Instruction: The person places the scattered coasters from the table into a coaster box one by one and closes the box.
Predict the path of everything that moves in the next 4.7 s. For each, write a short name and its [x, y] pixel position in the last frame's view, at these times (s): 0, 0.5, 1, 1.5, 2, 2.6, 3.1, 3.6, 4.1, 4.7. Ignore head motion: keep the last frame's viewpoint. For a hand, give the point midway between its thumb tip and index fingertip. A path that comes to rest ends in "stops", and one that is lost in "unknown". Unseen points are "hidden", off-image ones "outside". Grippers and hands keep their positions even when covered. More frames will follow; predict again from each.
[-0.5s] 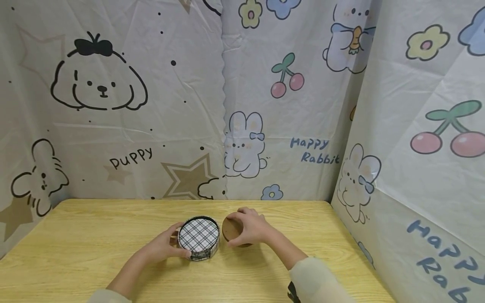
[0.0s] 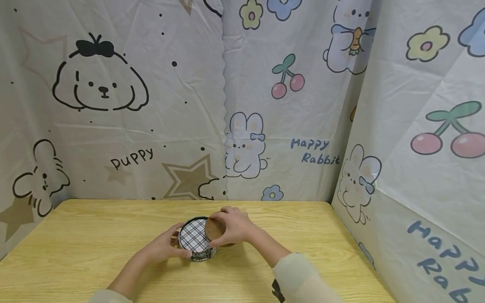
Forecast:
round brown coaster: [220, 229] [205, 229] [200, 230] [196, 231] [194, 232] [195, 232] [195, 233] [194, 233] [194, 234] hidden
right hand: [211, 228] [197, 227] [191, 229] [188, 229] stops

